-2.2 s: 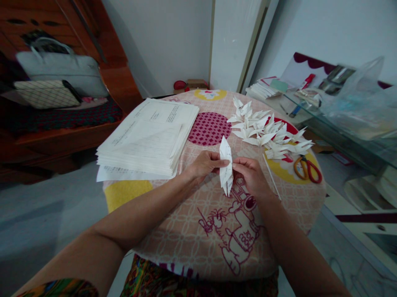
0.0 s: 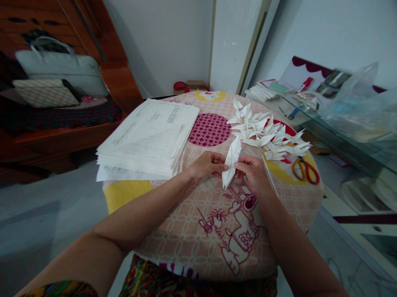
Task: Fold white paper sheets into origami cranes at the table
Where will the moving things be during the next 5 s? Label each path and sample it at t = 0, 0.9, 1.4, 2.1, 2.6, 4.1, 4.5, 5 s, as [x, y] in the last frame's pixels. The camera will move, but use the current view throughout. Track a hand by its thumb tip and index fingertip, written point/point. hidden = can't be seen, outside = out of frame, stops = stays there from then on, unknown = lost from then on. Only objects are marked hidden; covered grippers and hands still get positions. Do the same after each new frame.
partly folded white paper crane: [231, 163] [227, 167] [224, 167] [225, 161] stops
left hand: [232, 170]/[230, 167] [223, 167]/[221, 169] [219, 175]/[218, 177] [220, 167]/[216, 171] [219, 166]/[216, 170] [220, 167]/[223, 169] stops
right hand: [234, 164]/[235, 167] [232, 169]/[225, 168] [228, 177]/[227, 180] [228, 169]/[231, 175] [228, 168]/[228, 172] [228, 168]/[228, 170] [226, 170]/[228, 171] [228, 171]/[229, 171]

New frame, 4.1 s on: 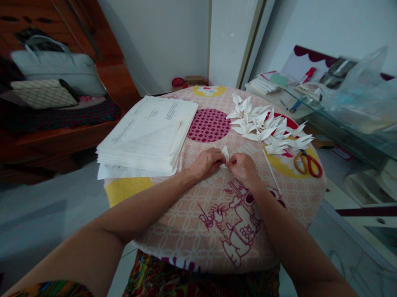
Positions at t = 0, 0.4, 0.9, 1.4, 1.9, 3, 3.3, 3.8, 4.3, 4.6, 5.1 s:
partly folded white paper crane: [225, 157] [225, 157] [226, 157] [226, 158] [224, 158] [225, 152] [227, 152] [228, 150] [231, 148] [229, 149] [226, 147]
left hand: [220, 163]/[223, 165] [220, 163]/[224, 164] [219, 166]/[224, 164] [219, 166]/[223, 163] [218, 164]/[223, 156] [221, 162]/[222, 143] [226, 163]/[223, 146] [224, 160]/[226, 158] [224, 159]/[225, 160] [228, 159]/[223, 156] [227, 161]/[217, 152]
right hand: [229, 163]/[229, 165] [226, 166]/[229, 167] [228, 167]/[229, 167] [229, 166]/[229, 166] [230, 166]/[229, 166] [226, 164]/[230, 163] [232, 154]/[230, 159] [231, 156]/[230, 158] [233, 154]/[232, 157] [234, 151]/[232, 158] [225, 160]/[228, 168]

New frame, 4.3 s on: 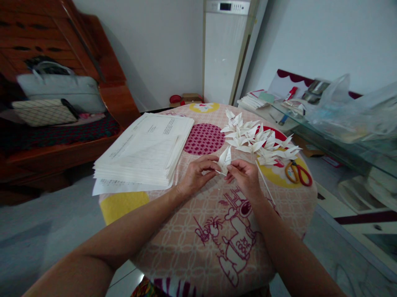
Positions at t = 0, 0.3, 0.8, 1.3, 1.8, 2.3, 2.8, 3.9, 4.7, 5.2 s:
left hand: [219, 172]/[220, 172] [222, 171]/[218, 168] [222, 173]/[212, 164] [223, 172]/[219, 168] [219, 169]/[213, 156] [220, 169]/[219, 159] [220, 171]/[223, 160] [217, 168]/[213, 170] [224, 173]/[220, 172] [220, 169]/[219, 175]
right hand: [226, 166]/[226, 169] [228, 164]/[226, 170] [220, 172]/[223, 180] [220, 172]/[223, 182] [220, 169]/[223, 180] [221, 166]/[219, 175] [223, 165]/[221, 173] [220, 170]/[221, 179] [218, 176]/[222, 177] [218, 173]/[224, 177]

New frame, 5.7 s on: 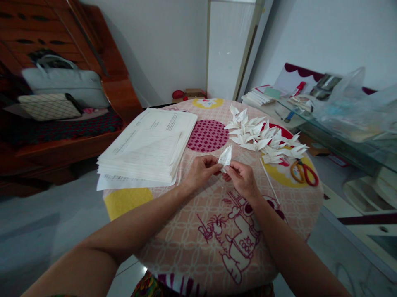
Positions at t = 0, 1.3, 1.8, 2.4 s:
partly folded white paper crane: [225, 158] [221, 159] [224, 162] [225, 167]
right hand: [225, 168]/[224, 172] [226, 169]/[226, 169] [224, 173]/[226, 177] [235, 166]/[232, 163]

